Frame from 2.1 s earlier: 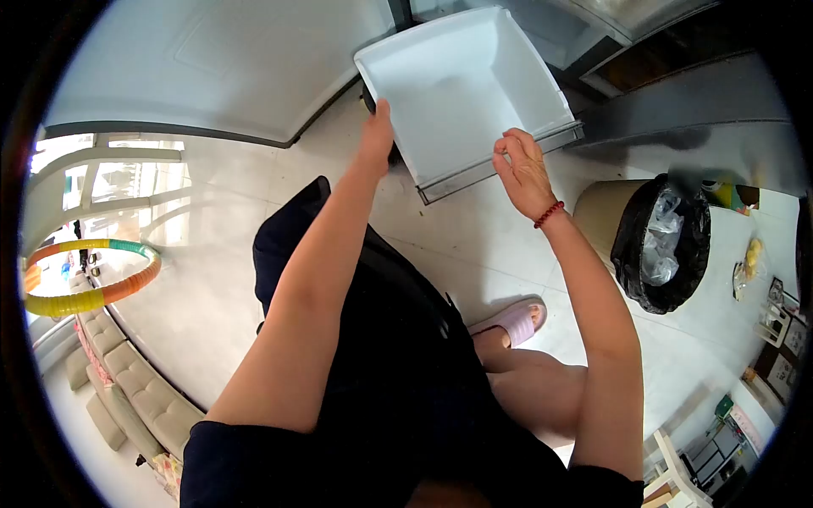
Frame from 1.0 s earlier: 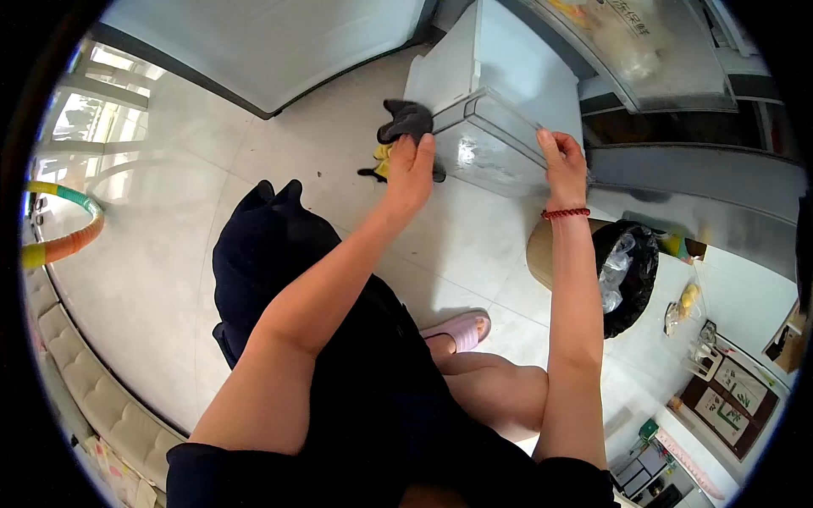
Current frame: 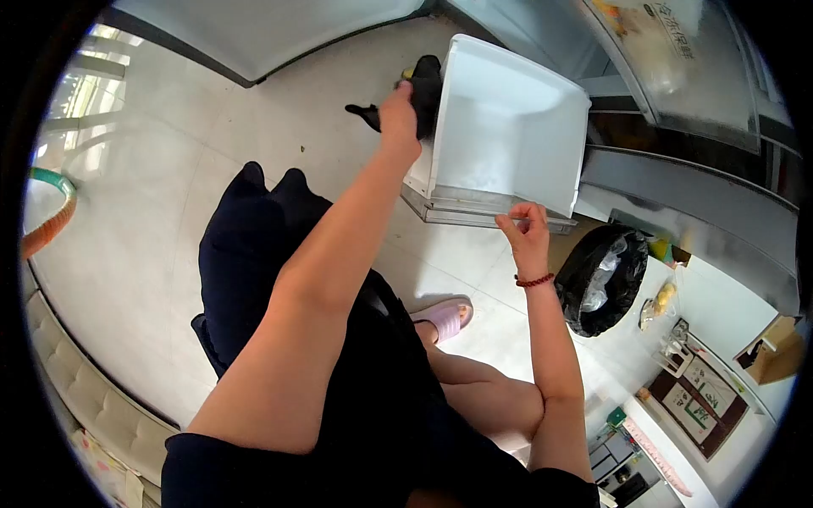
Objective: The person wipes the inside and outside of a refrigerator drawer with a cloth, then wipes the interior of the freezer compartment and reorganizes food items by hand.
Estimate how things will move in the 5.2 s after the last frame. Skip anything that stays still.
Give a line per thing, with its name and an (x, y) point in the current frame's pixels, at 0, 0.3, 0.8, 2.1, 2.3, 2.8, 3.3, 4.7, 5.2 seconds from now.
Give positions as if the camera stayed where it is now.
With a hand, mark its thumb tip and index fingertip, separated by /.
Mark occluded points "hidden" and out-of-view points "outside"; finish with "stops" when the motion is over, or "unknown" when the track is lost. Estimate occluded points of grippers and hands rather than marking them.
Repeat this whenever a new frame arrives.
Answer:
white plastic freezer drawer with clear front: (498, 133) (502, 149) (502, 149) (479, 140) (471, 142) (467, 180) (465, 140) (505, 161) (517, 170)
dark grey and yellow cleaning cloth: (417, 99) (440, 67) (448, 73) (468, 111) (400, 97) (393, 35) (524, 241) (364, 129) (328, 267)
left hand: (404, 84)/(418, 88) (409, 12)/(455, 24) outside/(366, 19) (473, 113)/(470, 88) (404, 87)/(395, 63) (390, 70)/(369, 37) (506, 287)/(525, 277) (372, 117)/(375, 92) (350, 207)/(356, 206)
right hand: (498, 219)/(511, 214) (530, 205)/(549, 166) (478, 50)/(474, 16) (484, 228)/(528, 220) (507, 236)/(552, 223) (542, 149)/(566, 166) (603, 130)/(594, 139) (642, 147)/(628, 154) (659, 146)/(644, 173)

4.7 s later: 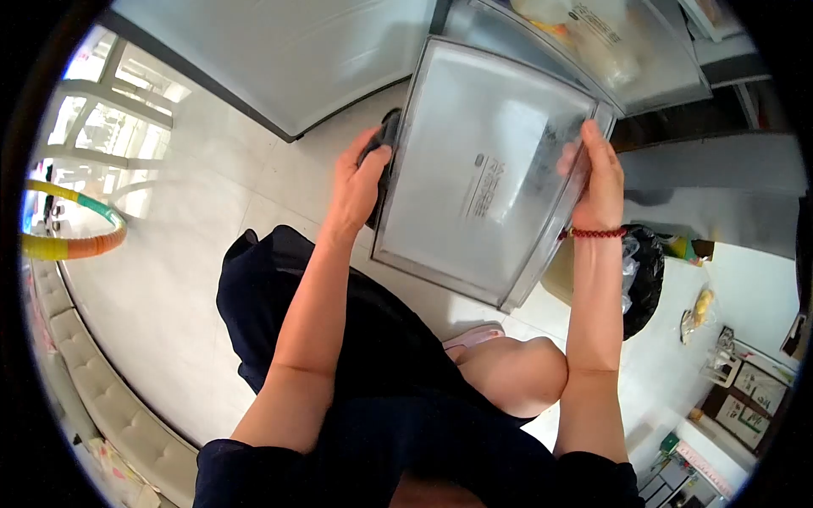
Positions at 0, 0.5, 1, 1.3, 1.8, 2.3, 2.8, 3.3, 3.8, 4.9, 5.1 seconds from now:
white plastic freezer drawer with clear front: (489, 171) (494, 173) (499, 171) (494, 177) (495, 174) (475, 209) (473, 211) (469, 203) (472, 202) (464, 214) (462, 216)
dark grey and yellow cleaning cloth: (380, 159) (361, 273) (384, 272) (377, 263) (332, 162) (427, 181) (472, 185) (478, 182) (467, 226) (448, 200) (471, 202)
left hand: (384, 148)/(385, 133) (376, 223)/(382, 225) (381, 215)/(397, 227) (376, 209)/(384, 215) (295, 120)/(314, 108) (429, 149)/(432, 147) (465, 182)/(470, 171) (490, 182)/(482, 170) (485, 239)/(495, 235) (456, 231)/(461, 228) (493, 237)/(508, 226)
right hand: (587, 128)/(581, 139) (592, 118)/(593, 147) (604, 129)/(598, 134) (583, 138)/(582, 141) (426, 241)/(448, 220) (437, 293)/(440, 289) (446, 306)/(448, 290) (542, 221)/(549, 202) stops

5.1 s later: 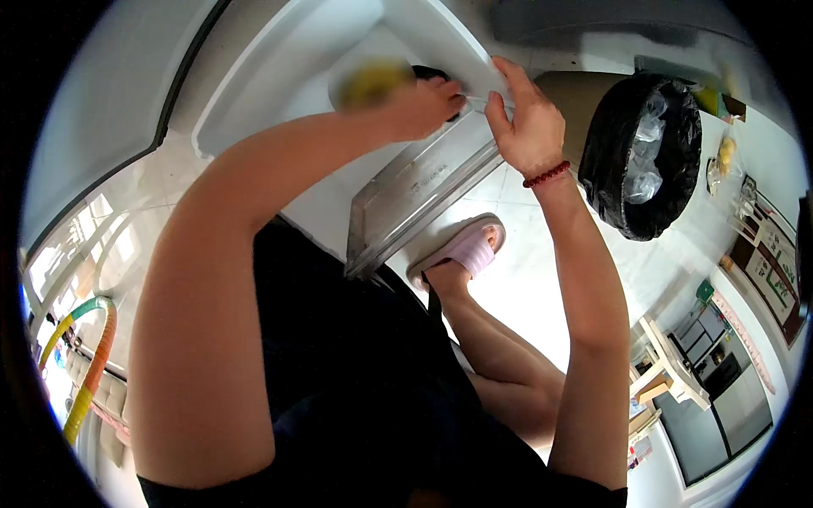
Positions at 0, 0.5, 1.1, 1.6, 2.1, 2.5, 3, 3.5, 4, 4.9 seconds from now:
white plastic freezer drawer with clear front: (362, 127) (363, 123) (354, 127) (349, 134) (350, 139) (343, 134) (347, 132) (336, 130) (338, 125) (338, 118)
dark grey and yellow cleaning cloth: (387, 86) (403, 94) (392, 101) (388, 108) (392, 125) (384, 94) (382, 96) (350, 91) (356, 98) (348, 144)
left hand: (438, 122)/(456, 101) (442, 132)/(454, 119) (440, 138)/(459, 108) (456, 141)/(435, 122) (424, 112)/(405, 83) (453, 125)/(460, 110) (443, 120)/(451, 105) (403, 104)/(402, 96) (385, 125)/(394, 121) (362, 118)/(373, 105)
right hand: (494, 96)/(498, 63) (492, 97)/(498, 64) (495, 97)/(498, 64) (472, 86)/(496, 60) (474, 86)/(495, 61) (474, 87)/(493, 61) (468, 86)/(490, 59) (463, 79)/(483, 54) (461, 80)/(482, 54) (458, 85)/(482, 55)

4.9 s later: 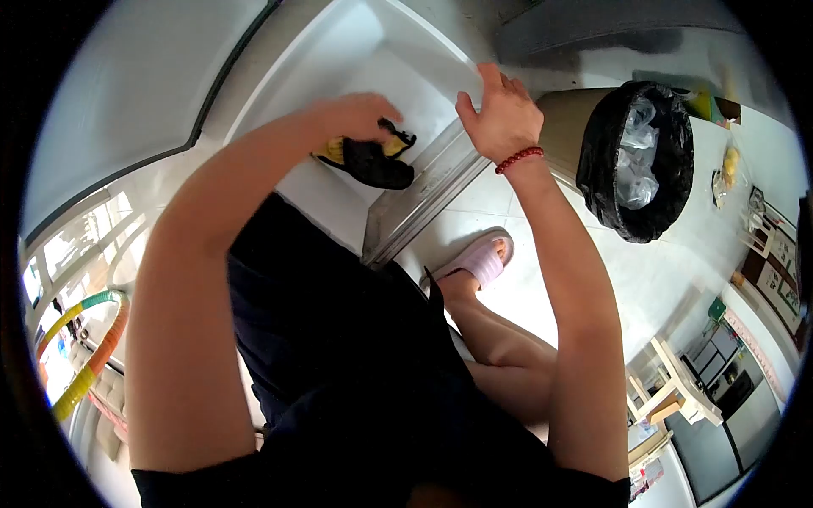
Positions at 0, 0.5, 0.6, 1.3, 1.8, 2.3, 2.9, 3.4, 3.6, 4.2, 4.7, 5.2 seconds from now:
white plastic freezer drawer with clear front: (362, 127) (369, 121) (368, 120) (363, 119) (367, 127) (376, 129) (378, 131) (373, 133) (374, 131) (368, 140) (367, 123) (235, 94)
dark grey and yellow cleaning cloth: (368, 155) (339, 147) (348, 143) (348, 128) (382, 99) (344, 103) (321, 113) (293, 115) (320, 135) (348, 105) (377, 168) (359, 170)
left hand: (381, 132)/(391, 121) (310, 53)/(303, 25) (309, 52)/(304, 31) (306, 50)/(304, 33) (310, 55)/(309, 35) (309, 56)/(307, 37) (312, 53)/(311, 34) (308, 35)/(311, 27) (314, 41)/(313, 29) (310, 56)/(308, 30) (302, 58)/(304, 43) (193, 143)/(185, 119)
right hand: (464, 101)/(483, 74) (345, 156)/(340, 136) (341, 159)/(330, 142) (340, 114)/(341, 113) (371, 87)/(372, 79) (347, 83)/(359, 75) (323, 105)/(337, 94) (303, 125)/(294, 106) (319, 168)/(301, 149) (369, 114)/(345, 93) (379, 165)/(361, 154) (368, 166)/(343, 137)

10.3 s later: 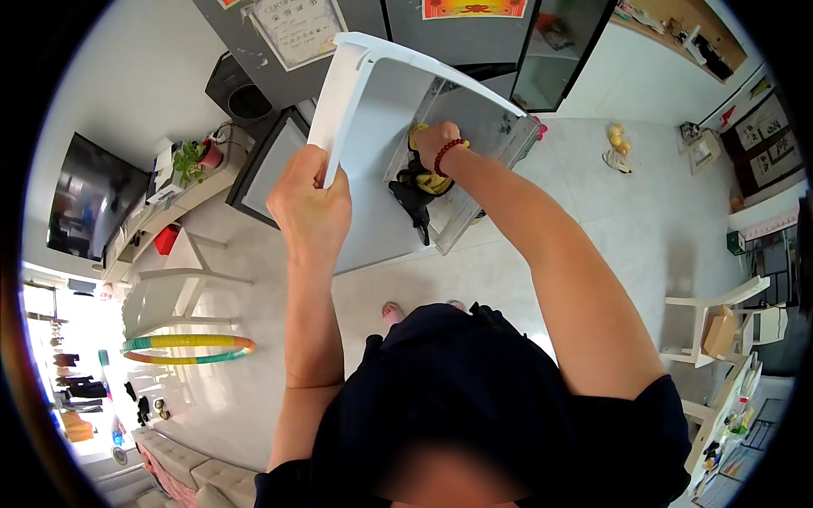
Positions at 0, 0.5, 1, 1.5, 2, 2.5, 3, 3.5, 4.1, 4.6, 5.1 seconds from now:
white plastic freezer drawer with clear front: (409, 150) (413, 117) (396, 86) (402, 99) (407, 106) (422, 110) (430, 118) (403, 118) (325, 79) (318, 88) (319, 95)
dark grey and yellow cleaning cloth: (419, 178) (436, 145) (433, 138) (430, 135) (442, 150) (448, 153) (444, 167) (397, 140) (441, 244) (464, 88) hidden
left hand: (329, 171)/(318, 179) (327, 148)/(316, 158) (313, 144)/(297, 156) (317, 138)/(303, 161) (307, 139)/(293, 166) (310, 146)/(297, 182) (316, 150)/(301, 181) (303, 150)/(288, 184) (234, 133)/(234, 150) (225, 172)/(207, 156) (235, 169)/(219, 158)
right hand: (434, 158)/(432, 151) (439, 122)/(438, 100) (427, 110)/(432, 97) (426, 124)/(430, 108) (436, 115)/(441, 98) (451, 133)/(447, 114) (433, 145)/(435, 142) (402, 146)/(412, 135) (425, 203)/(421, 206) (491, 75)/(464, 72) (461, 72)/(426, 70)

